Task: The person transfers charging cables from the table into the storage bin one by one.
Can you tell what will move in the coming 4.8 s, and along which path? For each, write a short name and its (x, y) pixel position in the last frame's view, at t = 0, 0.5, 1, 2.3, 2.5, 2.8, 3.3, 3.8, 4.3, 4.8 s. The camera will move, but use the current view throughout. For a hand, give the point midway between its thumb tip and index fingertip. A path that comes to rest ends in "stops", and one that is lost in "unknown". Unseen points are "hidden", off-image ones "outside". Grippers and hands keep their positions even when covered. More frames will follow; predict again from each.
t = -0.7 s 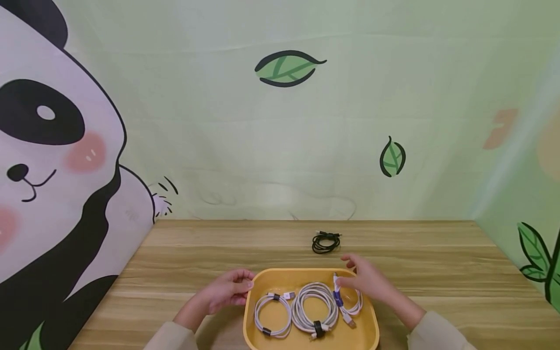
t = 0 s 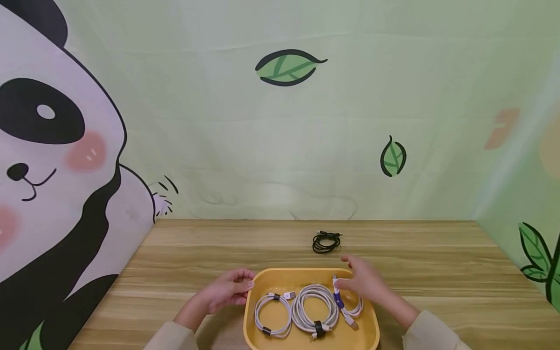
right hand: (330, 262) (330, 265) (330, 267) (318, 301) (316, 305) (316, 307) (316, 302) (313, 302) (313, 303) (322, 289)

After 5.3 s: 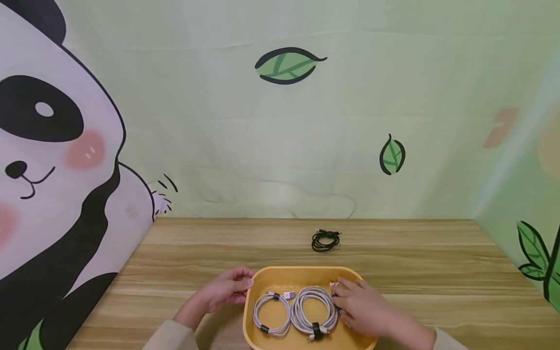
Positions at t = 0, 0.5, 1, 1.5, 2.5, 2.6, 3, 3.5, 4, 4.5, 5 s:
right hand: (328, 297) (329, 296) (327, 291) (324, 267) (329, 242) (329, 241) (332, 233) (336, 230) (336, 230) (333, 230) (330, 229)

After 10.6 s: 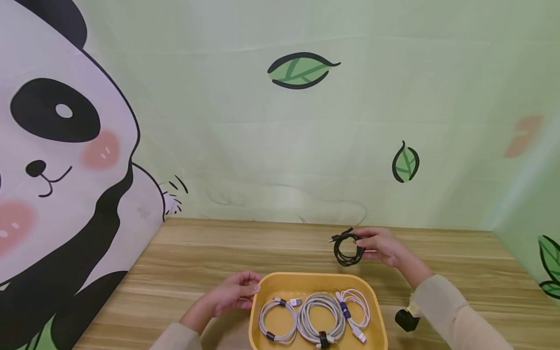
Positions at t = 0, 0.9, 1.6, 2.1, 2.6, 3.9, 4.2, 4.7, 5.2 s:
black coiled cable: (348, 248) (344, 265) (343, 286) (344, 298) (347, 308) (349, 323) (350, 327) (352, 335) (354, 338)
right hand: (344, 233) (339, 246) (334, 262) (332, 274) (331, 283) (332, 297) (333, 301) (333, 307) (335, 312)

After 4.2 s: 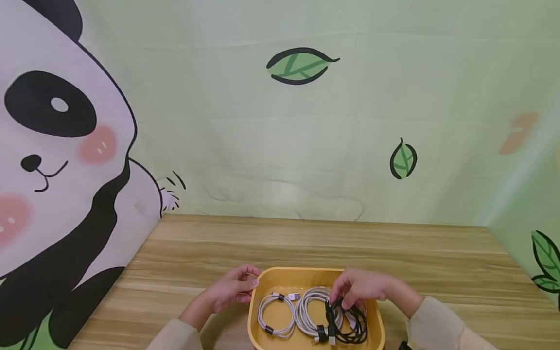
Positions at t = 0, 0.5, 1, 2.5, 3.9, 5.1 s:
black coiled cable: (347, 321) (349, 328) (352, 331) stops
right hand: (331, 295) (331, 302) (333, 306) (338, 307) (334, 295) (328, 309)

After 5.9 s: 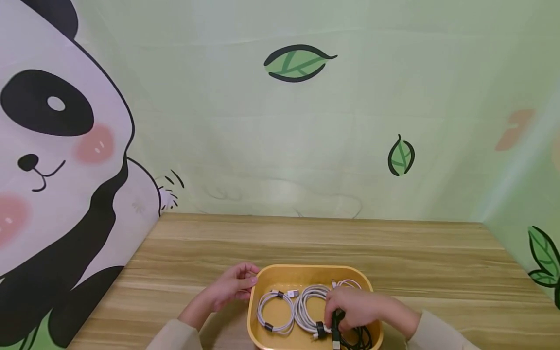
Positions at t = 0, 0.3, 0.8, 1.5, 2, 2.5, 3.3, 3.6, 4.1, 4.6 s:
right hand: (328, 317) (328, 315) (333, 306) (339, 304) (345, 305) (345, 304) (333, 317) (333, 319) (337, 308) (341, 304)

